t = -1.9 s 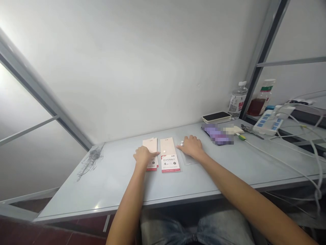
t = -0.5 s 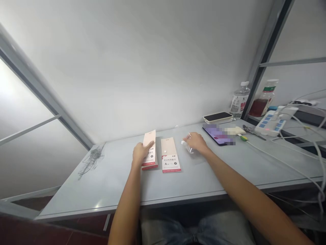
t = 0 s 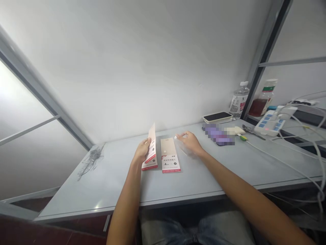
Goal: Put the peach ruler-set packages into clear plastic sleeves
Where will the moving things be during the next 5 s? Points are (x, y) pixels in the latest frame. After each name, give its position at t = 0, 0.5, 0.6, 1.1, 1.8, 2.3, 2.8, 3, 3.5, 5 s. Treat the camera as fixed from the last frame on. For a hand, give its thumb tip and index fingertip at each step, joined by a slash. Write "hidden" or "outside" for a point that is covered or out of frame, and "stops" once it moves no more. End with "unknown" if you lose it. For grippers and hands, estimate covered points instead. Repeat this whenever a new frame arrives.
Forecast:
peach ruler-set package: (151, 144) (154, 136) (157, 135) (172, 137) (168, 134) (163, 132) (153, 128) (152, 129) (167, 135) (169, 158)
clear plastic sleeve: (184, 144) (178, 145) (177, 145) (176, 149) (177, 142) (178, 141) (175, 141) (175, 142) (181, 137) (178, 150)
left hand: (152, 137)/(154, 141) (155, 138)/(152, 133) (160, 140)/(153, 130) (172, 151)/(166, 135) (164, 143)/(165, 141) (161, 140)/(161, 139) (155, 138)/(153, 139) (155, 138)/(154, 141) (166, 142)/(168, 144) (159, 140)/(161, 140)

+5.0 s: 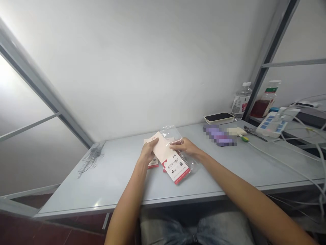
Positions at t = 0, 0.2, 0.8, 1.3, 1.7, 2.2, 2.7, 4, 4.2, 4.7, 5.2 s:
peach ruler-set package: (169, 157) (173, 161) (176, 167) (172, 164) (169, 162) (168, 146) (170, 144) (172, 144) (171, 144) (171, 146) (169, 149)
clear plastic sleeve: (179, 150) (180, 151) (183, 155) (177, 154) (176, 154) (176, 144) (172, 143) (173, 143) (172, 144) (172, 145) (170, 148)
left hand: (159, 139)/(162, 140) (158, 140)/(159, 142) (162, 146)/(159, 149) unknown
right hand: (171, 148)/(170, 149) (174, 151)/(173, 152) (176, 156)/(176, 156) (173, 156)/(172, 155) (170, 155)/(170, 153) (172, 143)/(171, 141) (173, 141)/(172, 140) (170, 145)/(169, 142) (169, 145)/(168, 144) (170, 144)/(169, 146) (172, 143)/(175, 149)

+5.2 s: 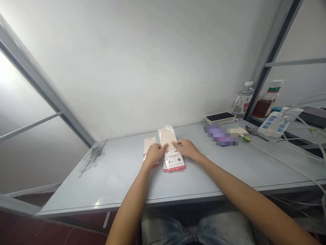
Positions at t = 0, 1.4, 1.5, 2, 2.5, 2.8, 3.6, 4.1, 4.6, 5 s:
peach ruler-set package: (150, 152) (151, 150) (151, 149) (149, 134) (169, 141) (168, 141) (168, 144) (168, 142) (159, 136) (154, 135)
clear plastic sleeve: hidden (193, 144) (189, 143) (183, 135) (175, 142) (179, 147) (184, 154) (184, 152) (177, 145) (175, 143)
left hand: (168, 144)/(162, 153) (155, 152)/(142, 142) (153, 150)/(143, 142) (151, 136)/(149, 135) (171, 144)/(170, 145) (169, 145)/(168, 145) (168, 145)/(167, 148) (168, 145)/(168, 149) (159, 137)/(159, 141) (154, 135)/(156, 139)
right hand: (173, 143)/(176, 149) (187, 140)/(191, 141) (187, 135)/(189, 138) (181, 132)/(181, 133) (174, 145)/(170, 139) (173, 142)/(172, 142) (173, 146)/(173, 143) (174, 147)/(173, 140) (172, 145)/(173, 140) (172, 142)/(172, 139)

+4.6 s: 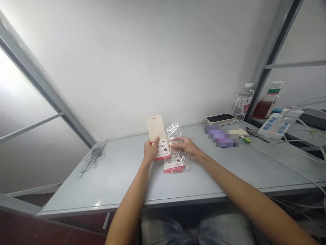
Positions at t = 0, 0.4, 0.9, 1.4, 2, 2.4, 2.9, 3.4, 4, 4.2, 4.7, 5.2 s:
peach ruler-set package: (158, 137) (154, 136) (153, 135) (151, 136) (169, 143) (170, 156) (177, 164) (175, 167) (179, 172) (178, 173) (176, 169) (173, 167)
clear plastic sleeve: (177, 146) (175, 144) (174, 145) (175, 144) (180, 143) (177, 149) (184, 155) (182, 159) (186, 164) (186, 166) (183, 163) (178, 162)
left hand: (159, 138)/(159, 142) (154, 136)/(156, 140) (153, 136)/(154, 143) (151, 136)/(154, 142) (170, 143)/(170, 144) (159, 138)/(161, 137) (162, 144)/(163, 146) (164, 145)/(161, 145) (167, 149)/(165, 152) (168, 148)/(164, 151) (166, 145)/(165, 147) (166, 140)/(167, 144)
right hand: (172, 146)/(173, 141) (172, 143)/(172, 140) (171, 144)/(171, 141) (172, 141)/(173, 140) (177, 135)/(177, 135) (172, 147)/(171, 143) (174, 145)/(172, 147) (173, 149)/(172, 149) (173, 152)/(173, 152) (172, 155)/(174, 155) (172, 151)/(171, 149) (170, 148)/(171, 149)

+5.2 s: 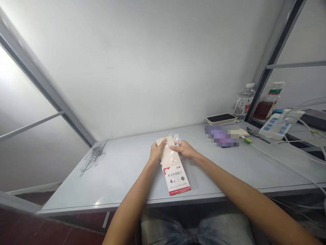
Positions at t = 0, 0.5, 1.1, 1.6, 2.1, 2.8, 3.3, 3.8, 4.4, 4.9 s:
peach ruler-set package: (173, 167) (169, 145) (171, 145) (173, 144) (174, 144) (173, 144) (173, 145) (173, 147) (172, 147) (170, 154)
clear plastic sleeve: (178, 162) (174, 146) (173, 143) (173, 143) (174, 143) (173, 143) (173, 145) (173, 146) (172, 147) (170, 153)
left hand: (166, 140)/(167, 144) (166, 140)/(165, 146) (162, 139)/(160, 143) (166, 142)/(162, 149) (166, 143)/(165, 150) (165, 140)/(164, 146) (169, 142)/(169, 149) (169, 143)/(167, 151) (167, 144)/(163, 154) (162, 144)/(155, 153)
right hand: (170, 148)/(171, 149) (171, 144)/(169, 144) (172, 145)/(169, 145) (174, 144)/(171, 143) (171, 148)/(169, 146) (172, 147)/(170, 147) (171, 148)/(169, 149) (172, 149)/(168, 149) (172, 142)/(171, 143) (175, 146)/(178, 152)

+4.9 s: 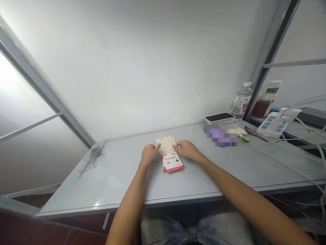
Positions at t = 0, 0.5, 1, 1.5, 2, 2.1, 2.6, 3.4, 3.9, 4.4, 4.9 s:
peach ruler-set package: (169, 154) (170, 154) (173, 147) (174, 148) (174, 148) (174, 148) (174, 150) (173, 146) (170, 142) (153, 153) (152, 154)
clear plastic sleeve: (169, 153) (170, 153) (173, 147) (174, 148) (174, 148) (174, 148) (174, 150) (173, 146) (176, 142) (194, 145) (191, 150)
left hand: (161, 144)/(154, 153) (166, 152)/(162, 157) (167, 146)/(168, 150) (169, 146)/(171, 148) (169, 147)/(170, 151) (169, 147)/(170, 151) (169, 150)/(169, 155) (162, 145)/(165, 140) (162, 139)/(164, 143) (146, 149)/(144, 149) (169, 149)/(162, 150)
right hand: (174, 146)/(177, 152) (172, 148)/(177, 153) (170, 145)/(170, 148) (171, 146)/(170, 148) (172, 147)/(171, 149) (172, 146)/(171, 149) (171, 149)/(172, 152) (171, 144)/(170, 146) (173, 140)/(172, 143) (187, 143)/(190, 138) (186, 142)/(188, 136)

